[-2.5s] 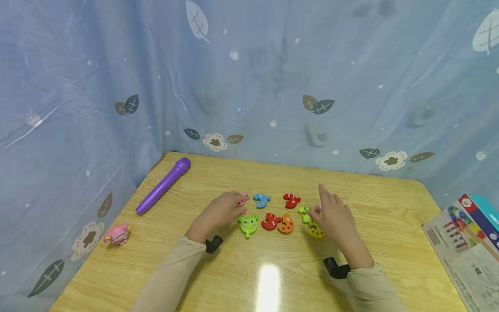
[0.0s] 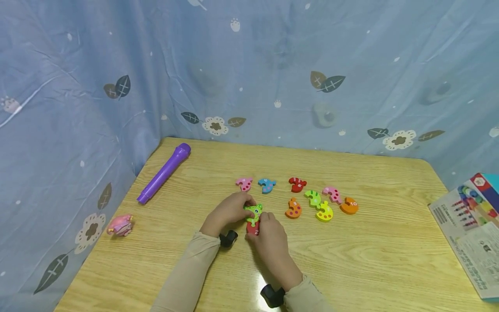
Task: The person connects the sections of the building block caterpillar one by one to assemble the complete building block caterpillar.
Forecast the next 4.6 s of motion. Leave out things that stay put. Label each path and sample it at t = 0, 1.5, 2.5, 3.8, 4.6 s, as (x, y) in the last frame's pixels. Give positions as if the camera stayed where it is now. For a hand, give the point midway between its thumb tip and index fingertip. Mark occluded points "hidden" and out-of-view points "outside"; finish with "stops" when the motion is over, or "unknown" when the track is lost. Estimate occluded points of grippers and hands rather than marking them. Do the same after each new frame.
orange spotted caterpillar block: (293, 209) (280, 223) (265, 238) stops
pink spotted caterpillar block: (245, 184) (245, 184) (245, 184) (245, 184) (264, 185)
right hand: (253, 230) (278, 224) (265, 240) (253, 183) (259, 187)

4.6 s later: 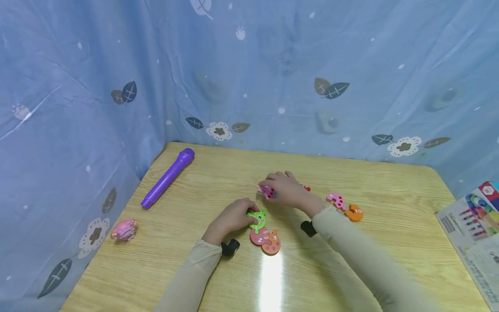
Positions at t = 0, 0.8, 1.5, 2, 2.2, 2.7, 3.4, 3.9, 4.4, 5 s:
pink spotted caterpillar block: (267, 191) (279, 231) stops
green striped caterpillar block: (317, 203) (317, 203) (317, 203) (317, 203) (317, 203) (318, 204) (306, 208) (286, 218) stops
right hand: (263, 193) (275, 234) (276, 231) (302, 198) (312, 198) (323, 205) (305, 212) (286, 221) (284, 226) (276, 199)

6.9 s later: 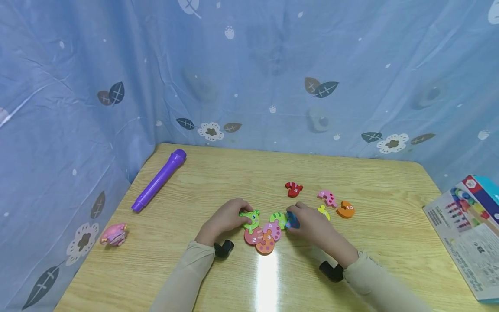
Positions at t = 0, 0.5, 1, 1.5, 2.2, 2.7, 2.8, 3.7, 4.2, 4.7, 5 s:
yellow caterpillar block: (324, 212) (324, 212) (324, 212) (324, 212) (322, 214) (322, 216) (320, 216) (307, 230) (303, 233) stops
right hand: (288, 222) (289, 229) (288, 228) (287, 229) (321, 214) (318, 218) (317, 219) (303, 233) (301, 237) (301, 217) (293, 195)

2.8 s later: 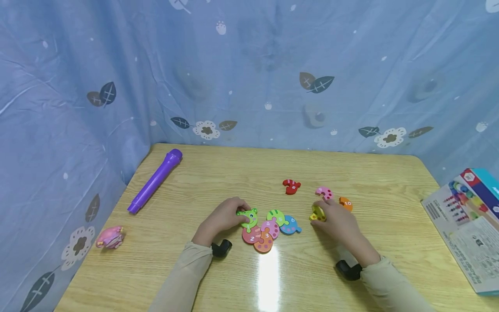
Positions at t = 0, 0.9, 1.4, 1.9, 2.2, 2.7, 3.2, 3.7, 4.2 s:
yellow caterpillar block: (318, 213) (304, 227) (301, 231) stops
red striped caterpillar block: (292, 186) (292, 186) (292, 186) (292, 186) (290, 187) (289, 186) (299, 202) (306, 218) (306, 221)
right hand: (315, 216) (301, 230) (299, 234) (299, 215) (290, 193) (288, 189) (298, 206) (304, 223) (303, 224)

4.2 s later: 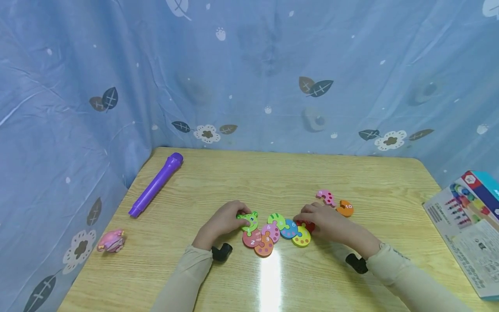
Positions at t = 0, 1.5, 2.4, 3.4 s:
pink caterpillar block with dark dots: (326, 198) (318, 202) (311, 214) (311, 214)
right hand: (304, 227) (314, 203) (308, 217) (334, 202)

